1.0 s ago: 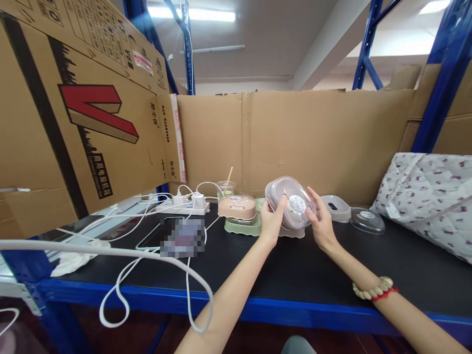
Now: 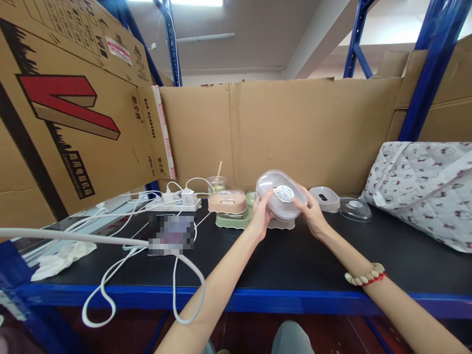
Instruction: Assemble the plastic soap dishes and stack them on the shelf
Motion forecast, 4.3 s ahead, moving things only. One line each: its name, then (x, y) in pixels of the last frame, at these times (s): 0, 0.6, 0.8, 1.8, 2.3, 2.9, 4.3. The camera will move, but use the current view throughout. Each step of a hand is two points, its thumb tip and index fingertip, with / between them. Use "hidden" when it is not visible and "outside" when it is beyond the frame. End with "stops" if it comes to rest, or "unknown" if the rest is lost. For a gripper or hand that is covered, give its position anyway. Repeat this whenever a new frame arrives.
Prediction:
lavender soap dish base with cream insert: (281, 197) (279, 196) (280, 196) (284, 198) (291, 182) (261, 177) (261, 189)
clear soap dish lid with sticker: (282, 192) (281, 190) (282, 191) (285, 192) (295, 176) (262, 171) (262, 183)
left hand: (273, 187)/(275, 188) (276, 187)/(273, 185) (276, 187)/(272, 186) (267, 182)/(270, 188) (250, 175)/(252, 176) (242, 216)/(242, 193) (264, 216)/(271, 213)
right hand: (290, 199)/(286, 183) (291, 196)/(287, 182) (296, 194)/(287, 182) (291, 205)/(300, 175) (286, 198)/(297, 167) (263, 184)/(262, 169) (314, 204)/(316, 201)

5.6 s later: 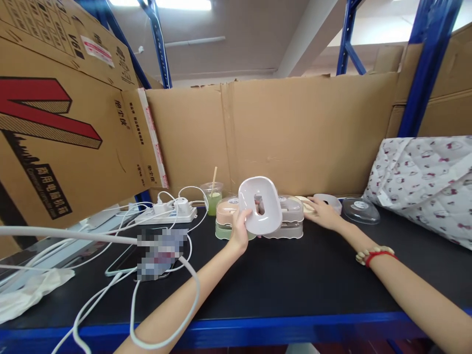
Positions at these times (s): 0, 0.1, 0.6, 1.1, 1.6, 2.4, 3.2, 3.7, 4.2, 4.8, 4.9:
lavender slotted soap dish base: (260, 205) (261, 205) (263, 202) (255, 197) (257, 201) (260, 210) (268, 215) (273, 219) (268, 211) stops
cream soap dish drip tray: (305, 205) (303, 204) (305, 174) (275, 196) (258, 200) (259, 209) (267, 212) (271, 215) (266, 207) stops
clear soap dish lid with sticker: (361, 209) (361, 209) (361, 209) (361, 209) (361, 209) (361, 209) (355, 190) (351, 175) (268, 203) stops
left hand: (251, 209)/(259, 204) (252, 208)/(263, 205) (251, 202)/(266, 200) (247, 195)/(255, 193) (253, 197)/(252, 196) (252, 196)/(253, 200) unknown
right hand: (302, 210)/(300, 202) (300, 218)/(297, 210) (300, 190)/(299, 187) (267, 224)/(267, 225) (281, 200)/(281, 185) (276, 209)/(269, 200) unknown

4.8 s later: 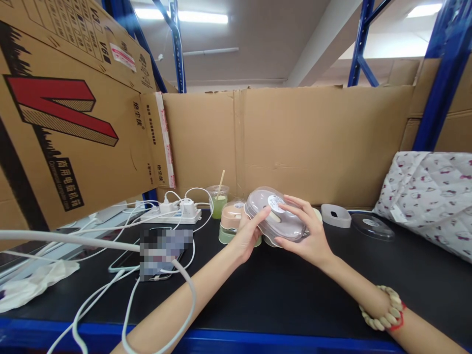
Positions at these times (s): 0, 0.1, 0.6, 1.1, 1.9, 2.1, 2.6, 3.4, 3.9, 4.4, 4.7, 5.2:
lavender slotted soap dish base: (276, 220) (276, 220) (276, 224) (274, 221) (281, 219) (281, 220) (286, 217) (283, 219) (280, 218) (271, 216) (274, 220) (281, 227)
cream soap dish drip tray: (272, 216) (272, 217) (270, 219) (270, 215) (276, 214) (278, 214) (282, 213) (279, 216) (273, 214) (268, 213) (269, 216) (273, 221)
clear soap dish lid with sticker: (277, 211) (277, 212) (278, 215) (275, 213) (282, 215) (282, 216) (287, 223) (283, 223) (279, 215) (274, 205) (277, 210) (283, 217)
left hand: (272, 206)/(265, 199) (272, 205)/(268, 203) (262, 197)/(266, 201) (262, 201)/(257, 198) (265, 200)/(253, 198) (266, 201)/(261, 199) (274, 219)/(262, 198) (271, 206)/(261, 202) (261, 198)/(262, 202) (281, 217)/(280, 214) (270, 207)/(271, 205) (248, 199)/(280, 206)
right hand: (274, 236)/(277, 207) (275, 235)/(278, 208) (277, 233)/(278, 208) (283, 229)/(280, 206) (297, 206)/(298, 194) (296, 208)/(295, 195) (295, 218)/(296, 201) (290, 218)/(289, 198) (295, 207)/(289, 197) (288, 203)/(275, 203) (288, 212)/(277, 197) (278, 240)/(272, 205)

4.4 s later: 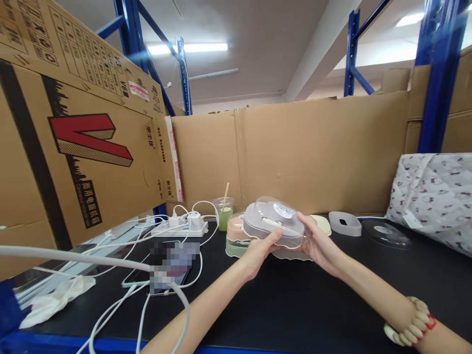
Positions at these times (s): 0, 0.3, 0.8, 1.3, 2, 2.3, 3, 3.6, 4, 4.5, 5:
lavender slotted soap dish base: (273, 227) (280, 231) (282, 238) (261, 244) (307, 196) (310, 201) (293, 216) (295, 216) (304, 219) stops
cream soap dish drip tray: (271, 223) (272, 226) (277, 232) (276, 235) hidden hidden hidden hidden hidden hidden hidden
clear soap dish lid with sticker: (276, 216) (281, 221) (283, 229) (263, 236) (310, 188) (312, 192) (293, 206) (294, 207) (302, 209) stops
lavender slotted soap dish base: (344, 223) (344, 223) (344, 223) (344, 223) (344, 223) (344, 223) (344, 223) (344, 223) (344, 223) (346, 226) (357, 205)
left hand: (283, 227)/(284, 224) (273, 218)/(274, 215) (251, 211)/(284, 216) (273, 216)/(282, 219) (253, 204)/(241, 191) (250, 216)/(251, 209) (268, 231)/(270, 213) (267, 235)/(275, 215) (270, 233)/(279, 232) (278, 251)/(281, 259) (275, 247)/(282, 253)
right hand: (291, 213)/(278, 213) (290, 222)/(280, 207) (282, 251)/(275, 216) (288, 242)/(275, 217) (335, 196)/(320, 196) (333, 194)/(326, 197) (302, 211)/(305, 202) (301, 213)/(300, 211) (330, 210)/(327, 203) (338, 233)/(340, 227) (344, 213)/(345, 211)

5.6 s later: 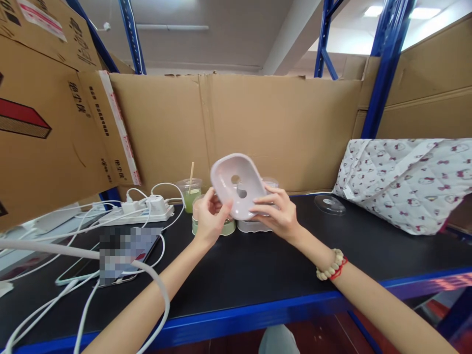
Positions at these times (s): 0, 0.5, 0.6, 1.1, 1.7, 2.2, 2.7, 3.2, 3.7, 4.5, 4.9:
lavender slotted soap dish base: (238, 186) (221, 195) (223, 196) (225, 199) (221, 194) (223, 207) (231, 208) (221, 204) (209, 189) (214, 197) (217, 203)
cream soap dish drip tray: (284, 202) (284, 202) (285, 201) (290, 193) (241, 180) (236, 202) (232, 204) (224, 199) (215, 189) (229, 193) (230, 197)
clear soap dish lid with sticker: (330, 204) (330, 204) (330, 204) (330, 204) (330, 204) (330, 204) (330, 204) (320, 201) (239, 158) (229, 202) (226, 210)
left hand: (234, 197)/(227, 194) (210, 186)/(217, 193) (214, 187)/(221, 195) (219, 188)/(223, 194) (212, 188)/(221, 186) (232, 192)/(229, 200) (222, 195)/(220, 197) (215, 190)/(216, 190) (193, 176)/(212, 179) (223, 190)/(213, 176) (225, 194)/(222, 180)
right hand: (251, 213)/(250, 209) (290, 193)/(286, 185) (284, 204)/(282, 197) (288, 200)/(292, 200) (245, 219)/(245, 212) (246, 207)/(245, 193) (301, 183)/(304, 173) (308, 205)/(320, 201) (241, 177)/(249, 158) (226, 197)/(238, 171) (223, 209)/(234, 182)

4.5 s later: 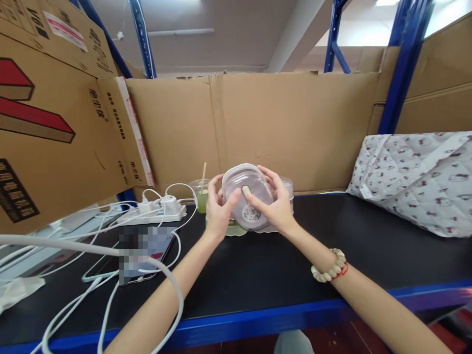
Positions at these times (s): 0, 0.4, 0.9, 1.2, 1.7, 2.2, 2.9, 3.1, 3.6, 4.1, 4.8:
lavender slotted soap dish base: (247, 196) (245, 204) (247, 206) (249, 207) (240, 197) (239, 206) (240, 205) (239, 204) (238, 205) (237, 201) (244, 205)
cream soap dish drip tray: (247, 193) (248, 197) (248, 202) (249, 206) (242, 195) (238, 204) (235, 204) (235, 204) (235, 204) (236, 200) (243, 204)
clear soap dish lid with sticker: (249, 202) (246, 210) (249, 212) (251, 212) (245, 197) (243, 201) (242, 200) (240, 201) (241, 200) (241, 197) (247, 211)
left hand: (240, 189)/(228, 176) (243, 193)/(238, 180) (245, 193)/(241, 180) (244, 193)/(242, 181) (218, 180)/(218, 172) (211, 179)/(230, 178) (209, 175)/(230, 175) (209, 176)/(231, 179) (210, 177)/(231, 180) (214, 178)/(230, 173) (235, 193)/(232, 178)
right hand: (243, 197)/(253, 170) (240, 209)/(249, 182) (240, 204)/(249, 180) (245, 196)/(249, 179) (236, 222)/(246, 171) (237, 221)/(245, 174) (235, 220)/(243, 174) (233, 225)/(241, 173) (234, 222)/(242, 174) (232, 220)/(246, 168) (238, 207)/(245, 183)

